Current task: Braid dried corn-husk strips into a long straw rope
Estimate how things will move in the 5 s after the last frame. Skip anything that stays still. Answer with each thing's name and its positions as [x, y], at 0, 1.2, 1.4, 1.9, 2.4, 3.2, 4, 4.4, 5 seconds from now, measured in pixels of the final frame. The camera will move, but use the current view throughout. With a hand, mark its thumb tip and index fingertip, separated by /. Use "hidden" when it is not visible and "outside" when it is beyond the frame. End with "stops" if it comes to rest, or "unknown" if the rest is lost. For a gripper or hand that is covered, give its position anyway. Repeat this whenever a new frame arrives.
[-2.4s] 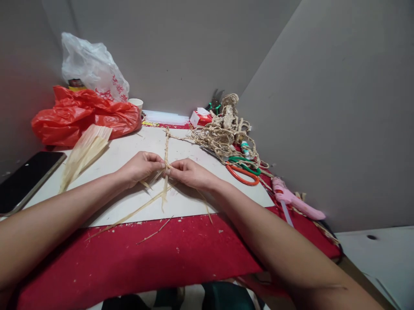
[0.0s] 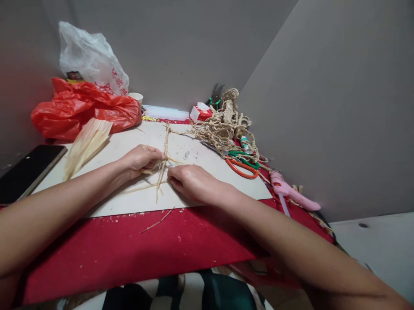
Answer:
left hand: [166, 159]/[161, 161] [165, 158]/[159, 160] [167, 158]/[163, 161] [168, 157]/[166, 161] [170, 159]/[168, 163] [167, 169]/[172, 168] [169, 163]/[171, 170] [169, 163]/[169, 170] [168, 165]/[167, 171]
right hand: [173, 180]/[173, 186] [170, 166]/[165, 164] [170, 167]/[165, 164] [174, 154]/[172, 152] [165, 161]/[173, 170] [165, 163]/[175, 166] [170, 164]/[172, 168] [172, 165]/[172, 173] [172, 167]/[173, 177]

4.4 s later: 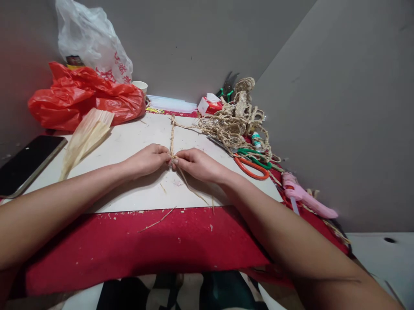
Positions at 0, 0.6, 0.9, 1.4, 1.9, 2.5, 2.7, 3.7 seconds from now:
left hand: [172, 159]/[172, 167] [171, 161]/[170, 168] [171, 160]/[165, 166] [175, 158]/[169, 163] [172, 164]/[170, 171] [169, 183]/[168, 177] [177, 168]/[168, 175] [175, 162]/[170, 169]
right hand: [175, 162]/[175, 170] [175, 165]/[176, 175] [166, 170]/[164, 179] [184, 144]/[184, 155] [171, 159]/[179, 167] [171, 164]/[183, 168] [173, 162]/[176, 168] [174, 164]/[175, 173]

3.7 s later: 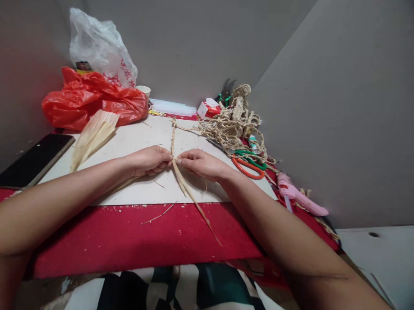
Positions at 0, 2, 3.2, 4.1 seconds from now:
braided corn-husk rope: [173, 152] [168, 127] [173, 148] [173, 147]
dried corn-husk leaf: hidden [191, 191] [169, 211] [169, 209]
right hand: [176, 162]/[176, 170] [165, 142]/[170, 147] [171, 174]/[178, 177] [168, 174]/[171, 181]

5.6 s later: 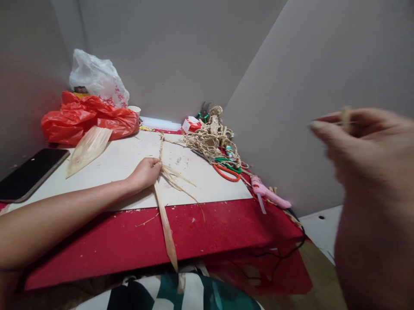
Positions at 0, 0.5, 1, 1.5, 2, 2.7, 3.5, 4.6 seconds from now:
dried corn-husk leaf: [346, 119] [185, 215] [94, 156] stops
narrow corn-husk strip: [166, 226] [170, 176] [174, 186] [178, 185] [177, 186] hidden hidden hidden
right hand: [314, 125]/[314, 128] [162, 201]/[172, 205] [129, 131]/[128, 135] [170, 165]/[172, 167] [168, 166]/[170, 167] [169, 169]/[169, 175] [164, 177]/[164, 182] [165, 165]/[169, 173]

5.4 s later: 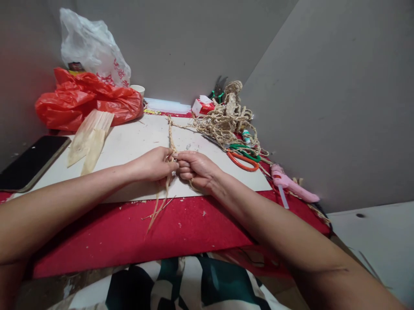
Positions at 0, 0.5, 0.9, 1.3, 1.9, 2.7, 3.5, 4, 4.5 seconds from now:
left hand: [177, 168]/[178, 168] [176, 156]/[174, 161] [174, 157]/[175, 164] [175, 158]/[172, 163] [171, 158]/[168, 165] [174, 157]/[167, 162] [170, 166]/[165, 170] [176, 152]/[170, 161] [175, 158]/[176, 167]
right hand: [173, 157]/[181, 159] [175, 157]/[181, 158] [174, 159]/[182, 164] [175, 159]/[178, 168] [170, 166]/[169, 178] [165, 153]/[173, 165] [172, 158]/[183, 164] [175, 158]/[180, 161] [174, 159]/[176, 167]

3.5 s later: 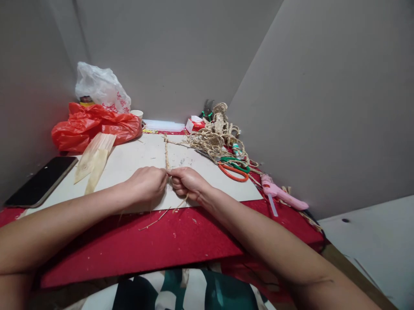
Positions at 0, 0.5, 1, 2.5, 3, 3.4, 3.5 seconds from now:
braided corn-husk rope: [167, 163] [168, 160] [167, 164] hidden hidden [168, 174] hidden
dried corn-husk leaf: [99, 163] [99, 163] [99, 163] [94, 165] [113, 140] [184, 176] [185, 193]
left hand: [166, 180]/[161, 184] [169, 167]/[165, 175] [170, 172]/[171, 181] unknown
right hand: [168, 173]/[177, 178] [170, 172]/[174, 176] [169, 174]/[171, 181] [99, 166]/[103, 168] [115, 132]/[118, 131] [181, 157]/[185, 157] [180, 175]/[180, 171]

